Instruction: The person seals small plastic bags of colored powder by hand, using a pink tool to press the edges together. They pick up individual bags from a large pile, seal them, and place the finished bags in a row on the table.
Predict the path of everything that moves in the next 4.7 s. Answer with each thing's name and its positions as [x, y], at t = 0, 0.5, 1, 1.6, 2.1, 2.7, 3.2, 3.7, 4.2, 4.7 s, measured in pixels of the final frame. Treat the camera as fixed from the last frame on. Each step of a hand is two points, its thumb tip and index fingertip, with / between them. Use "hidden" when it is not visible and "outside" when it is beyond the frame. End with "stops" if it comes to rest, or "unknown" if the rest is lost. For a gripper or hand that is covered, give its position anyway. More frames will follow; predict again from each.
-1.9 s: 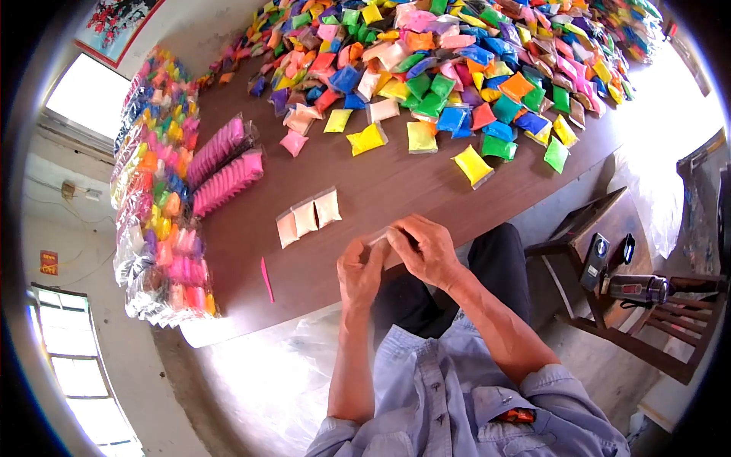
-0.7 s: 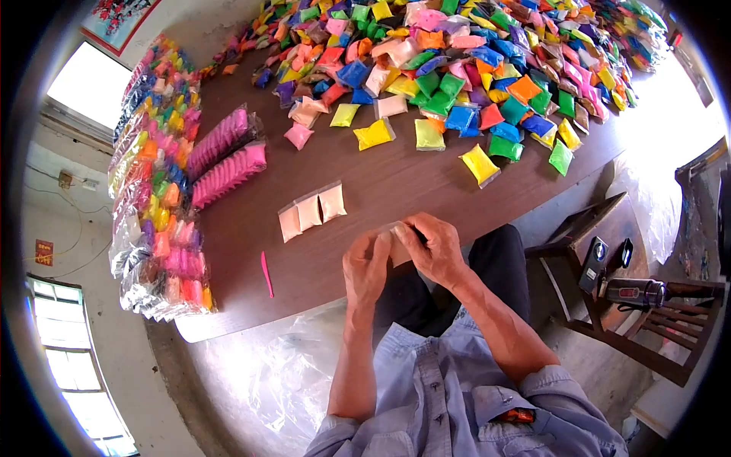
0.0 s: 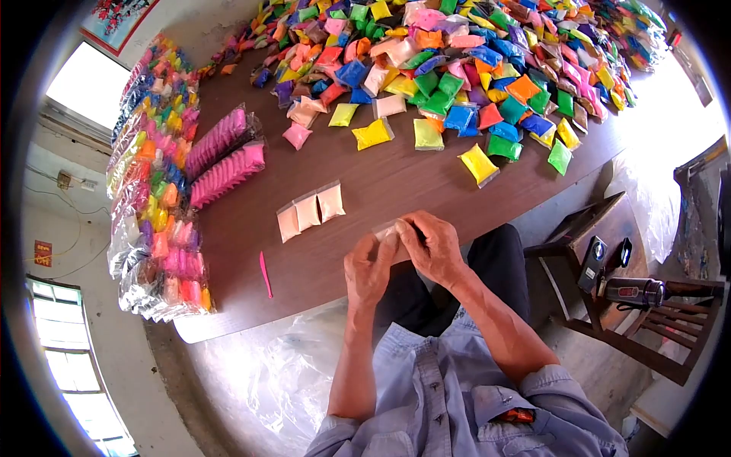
peach powder bag: [389, 235] [390, 232] [389, 227] [393, 224] [394, 220] [390, 227] [389, 232] [389, 236] [411, 218] [398, 228]
left hand: [391, 237]/[387, 249] [392, 236]/[385, 247] [393, 235]/[387, 244] [398, 240]/[391, 239] [388, 238]/[386, 231] [388, 239]/[384, 239] [386, 238]/[384, 238] [383, 236]/[387, 236] [343, 255]/[346, 246] [266, 281]/[259, 280]
right hand: [402, 224]/[403, 221] [400, 225]/[403, 222] [400, 224]/[402, 222] [405, 220]/[405, 218] [401, 221]/[407, 215] [399, 228]/[401, 219] [399, 229]/[401, 225] [398, 234]/[399, 227] [419, 210]/[423, 206] [399, 248]/[401, 239]

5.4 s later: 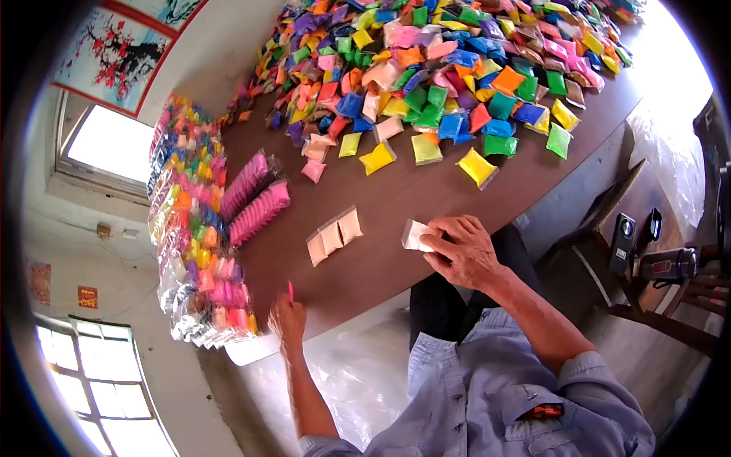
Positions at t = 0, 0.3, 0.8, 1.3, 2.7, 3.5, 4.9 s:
pink plastic tool: [291, 297] [371, 269] [395, 237] [404, 224] [422, 237] [403, 241] [410, 240]
left hand: [291, 305]/[290, 303] [367, 274]/[364, 271] [393, 241]/[390, 242] [398, 227]/[394, 229] [413, 240]/[413, 240] [398, 248]/[397, 248] [403, 246]/[401, 247]

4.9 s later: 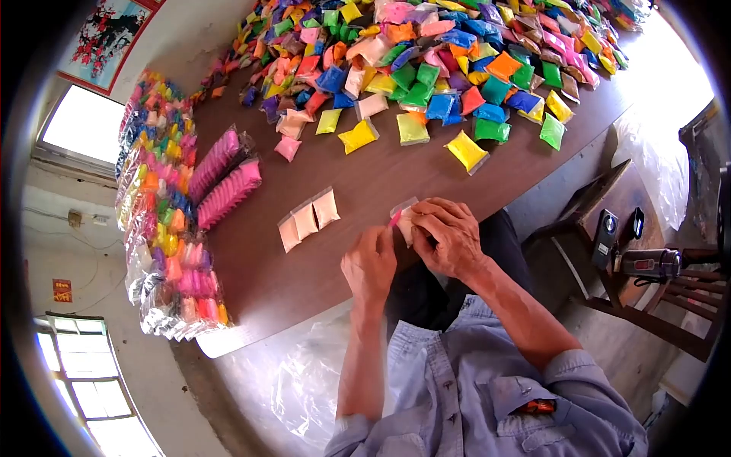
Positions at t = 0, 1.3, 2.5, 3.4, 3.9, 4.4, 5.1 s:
pink plastic tool: [392, 225] [381, 238] [382, 247] [401, 230] [400, 224] [406, 209] [402, 225]
left hand: [384, 231]/[383, 232] [379, 247]/[377, 249] [381, 258]/[378, 260] [391, 235]/[390, 235] [390, 227]/[387, 227] [400, 215]/[397, 214] [393, 232]/[390, 231]

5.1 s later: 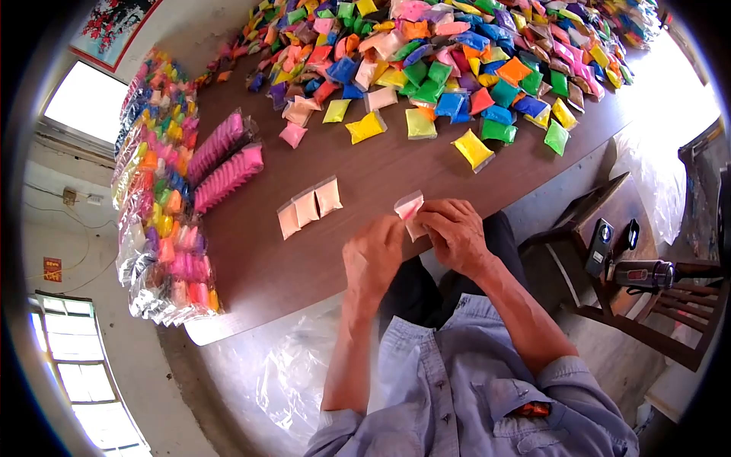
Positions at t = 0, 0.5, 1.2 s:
peach powder bag: [411, 215] [411, 215] [438, 220]
pink plastic tool: [405, 217] [387, 226] [419, 234]
left hand: [397, 223]/[393, 222] [381, 234]/[377, 236] [413, 243]/[408, 243]
right hand: [431, 229]/[421, 220] [421, 240]/[418, 221] [457, 230]/[456, 223]

